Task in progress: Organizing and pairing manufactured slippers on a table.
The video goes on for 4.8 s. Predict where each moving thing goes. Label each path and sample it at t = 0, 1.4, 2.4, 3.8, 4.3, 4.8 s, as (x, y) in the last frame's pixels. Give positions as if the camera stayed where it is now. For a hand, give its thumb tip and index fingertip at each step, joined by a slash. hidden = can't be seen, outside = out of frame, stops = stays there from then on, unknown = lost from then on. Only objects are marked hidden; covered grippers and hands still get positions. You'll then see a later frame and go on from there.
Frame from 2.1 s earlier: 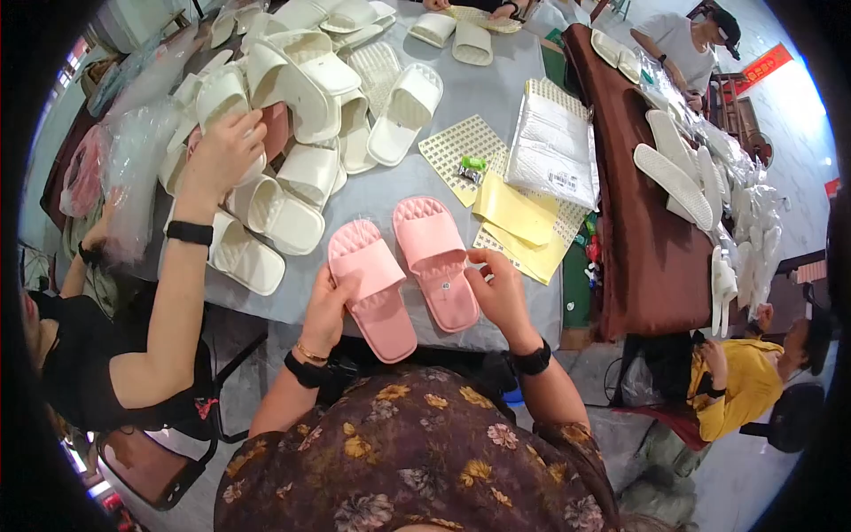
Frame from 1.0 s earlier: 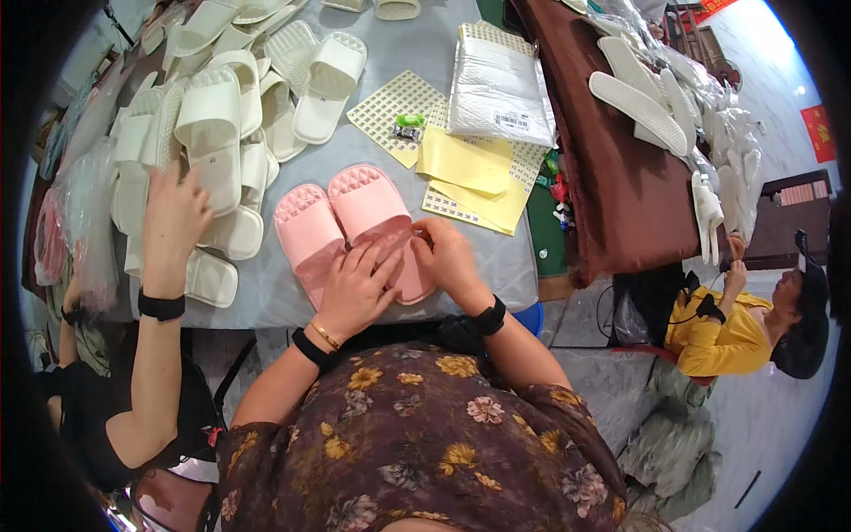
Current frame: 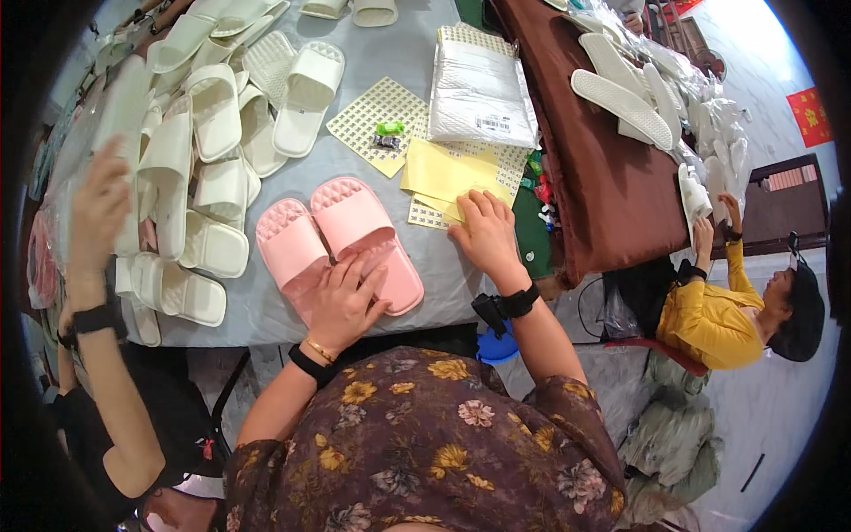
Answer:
left hand: (386, 301)/(381, 267) (386, 302)/(381, 267) (388, 301)/(380, 267) (389, 300)/(374, 269) (377, 297)/(370, 265) (377, 275)/(344, 246)
right hand: (452, 228)/(463, 199) (473, 171)/(474, 166) (460, 187)/(466, 180) (388, 253)/(394, 243) (413, 234)/(416, 234) (425, 232)/(426, 236)

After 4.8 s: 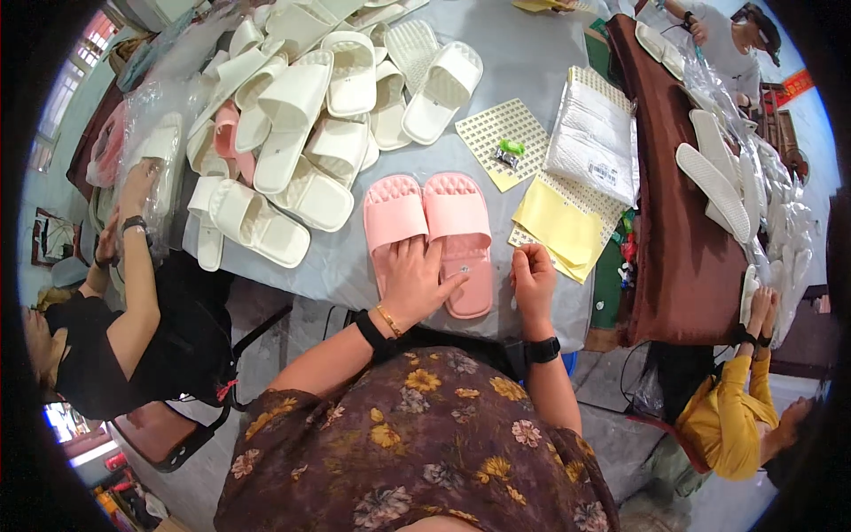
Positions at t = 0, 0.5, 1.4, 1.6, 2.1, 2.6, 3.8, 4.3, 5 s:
pink slipper: (396, 237) hidden hidden hidden (298, 112) (246, 82) (244, 89) stops
pink slipper: (459, 242) hidden hidden hidden (336, 113) (286, 76) (299, 71) stops
white slipper with notched strap: hidden hidden (703, 272) (703, 272) (703, 272) (703, 272) (675, 236) (448, 257) (417, 235)
white slipper with notched strap: hidden hidden (740, 261) (740, 261) (740, 261) (740, 261) (724, 269) (543, 236) (484, 234)
right hand: (517, 252)/(516, 256) (513, 252)/(513, 255) (511, 254)/(512, 256) (509, 252)/(510, 254) (516, 252)/(515, 256) (695, 261)/(706, 252) (702, 246)/(705, 245) (502, 246)/(508, 236) (495, 278)/(508, 256)

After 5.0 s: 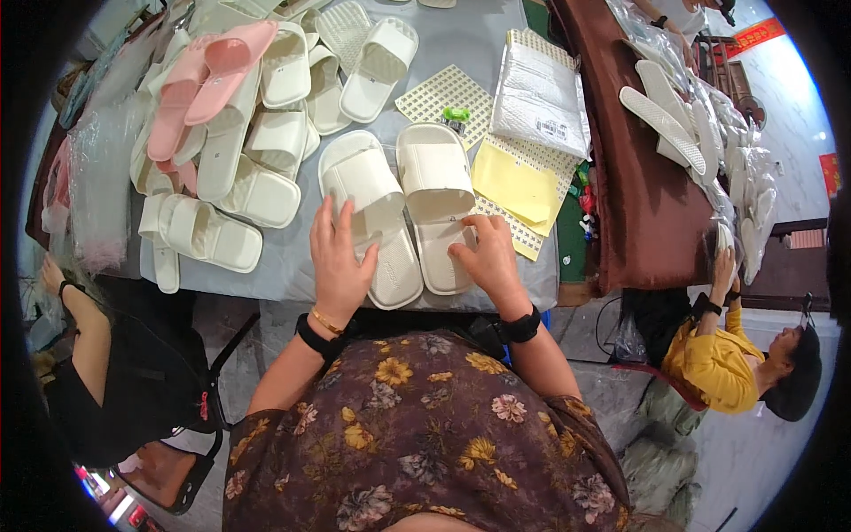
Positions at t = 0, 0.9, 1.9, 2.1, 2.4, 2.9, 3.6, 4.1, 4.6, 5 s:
white slipper with notched strap: (370, 217) (363, 204) (361, 200) (361, 200) (361, 203) (362, 203) (359, 201) (360, 199) (361, 201) (349, 205)
white slipper with notched strap: (437, 205) (438, 202) (437, 202) (437, 202) (436, 202) (435, 201) (434, 201) (435, 202) (434, 204) (421, 217)
left hand: (371, 246)/(347, 201) (438, 255)/(439, 225) (439, 256)/(440, 222) (439, 257)/(438, 223) (436, 257)/(438, 223) (436, 255)/(437, 223) (432, 256)/(446, 230) (436, 261)/(445, 230) (437, 265)/(446, 230) (419, 281)/(427, 247)
right hand: (456, 249)/(466, 224) (458, 221)/(462, 220) (453, 223)/(457, 223) (451, 223)/(455, 221) (446, 225)/(453, 223) (444, 226)/(451, 223) (453, 225)/(456, 219) (453, 226)/(456, 221) (456, 229)/(458, 223) (472, 228)/(475, 215)

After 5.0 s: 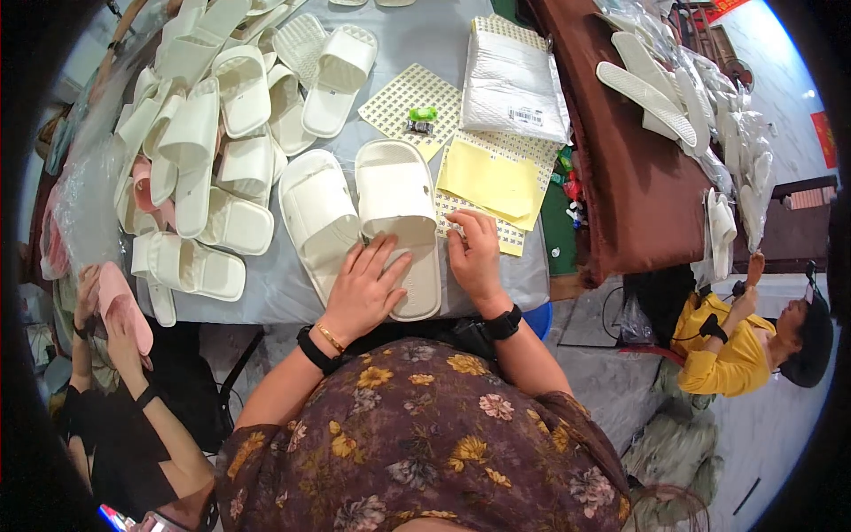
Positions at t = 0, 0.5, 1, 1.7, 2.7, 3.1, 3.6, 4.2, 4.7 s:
white slipper with notched strap: (324, 223) (315, 227) (318, 223) (333, 237) (335, 252) (336, 257) (154, 131) (151, 208) (151, 208)
white slipper with notched strap: (398, 226) (390, 230) (396, 232) (404, 222) (240, 232) (253, 234) (192, 115) (203, 81) (203, 81)
left hand: (403, 291)/(407, 256) (389, 296)/(396, 263) (369, 239)/(345, 216) (369, 256)/(354, 238) (276, 223)/(304, 213) (300, 221)/(323, 221) (147, 123)/(162, 153) (207, 149)/(221, 137) (276, 143)/(280, 125)
right hand: (452, 231)/(453, 218) (455, 232)/(460, 211) (458, 231)/(460, 217) (434, 240)/(446, 213) (455, 233)/(456, 225) (453, 234)/(452, 226) (454, 232)/(453, 225) (456, 236)/(456, 226) (319, 313)/(311, 274)

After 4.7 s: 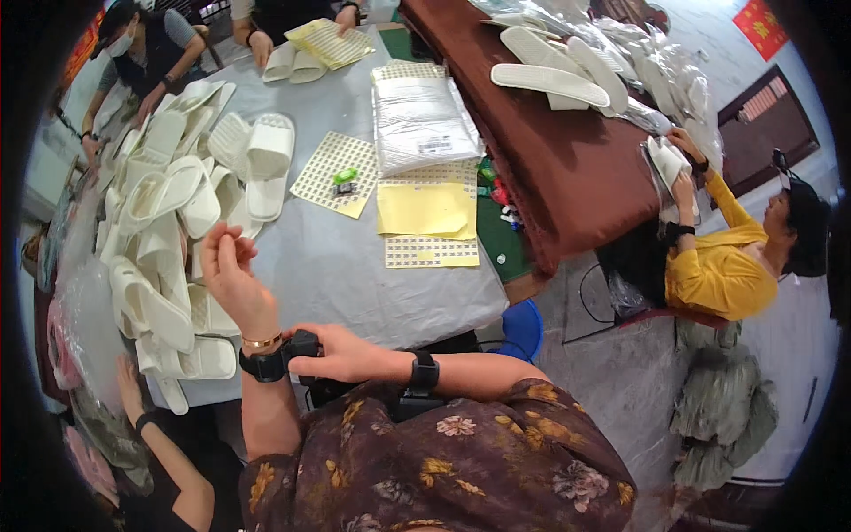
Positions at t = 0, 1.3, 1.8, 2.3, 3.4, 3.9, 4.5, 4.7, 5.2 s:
white slipper with bumpy footbed: (551, 82) (551, 82) (538, 23) (404, 229) (316, 309) (418, 289) (371, 280) (394, 264) (391, 287)
white slipper with bumpy footbed: (543, 53) (543, 53) (540, 73) (333, 222) (365, 333) (347, 315) (336, 319) (331, 320) (316, 322)
left hand: (226, 238)/(226, 223) (282, 320)/(287, 317) (286, 320)/(292, 317) (295, 297)/(304, 287) (289, 333)/(292, 294) (353, 321)/(331, 278) (314, 317)/(302, 279) (303, 319)/(291, 282) (291, 326)/(278, 289)
right hand: (294, 368)/(284, 339) (562, 104)/(570, 100) (591, 52)/(588, 52) (488, 117)/(471, 125) (364, 290)/(358, 273) (420, 285)/(409, 275) (390, 321)/(394, 258) (412, 294)/(420, 235) (413, 270)/(412, 251)

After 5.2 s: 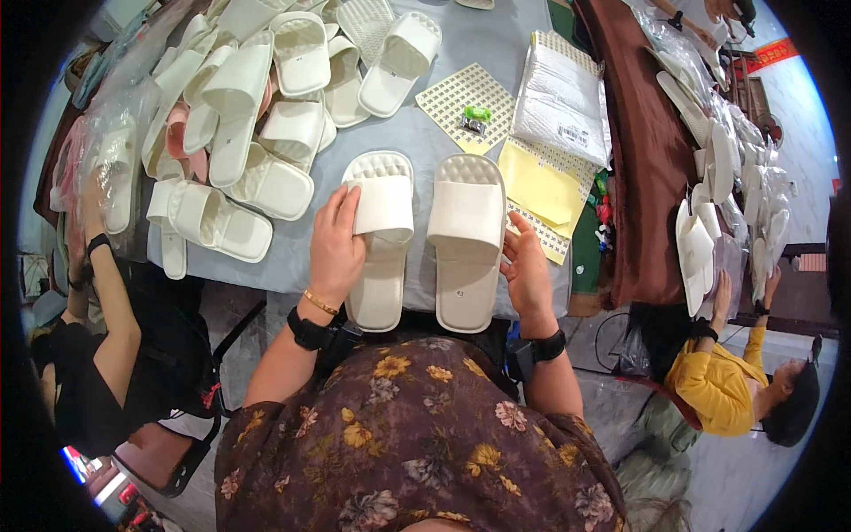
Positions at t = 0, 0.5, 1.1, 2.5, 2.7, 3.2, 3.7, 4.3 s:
white slipper with bumpy footbed: (467, 241) (446, 225) (445, 213) stops
white slipper with bumpy footbed: (378, 239) (377, 222) (371, 211) (365, 204) stops
left hand: (351, 232)/(357, 188) (369, 223)/(375, 186) (431, 285)/(448, 256) (429, 276)/(441, 262) stops
right hand: (507, 238)/(507, 218) (473, 224)/(486, 192) (478, 230)/(482, 207) (566, 224)/(581, 214) (573, 228)/(586, 217) (582, 241)/(589, 234) (576, 236)/(580, 230) (576, 236)/(579, 229)

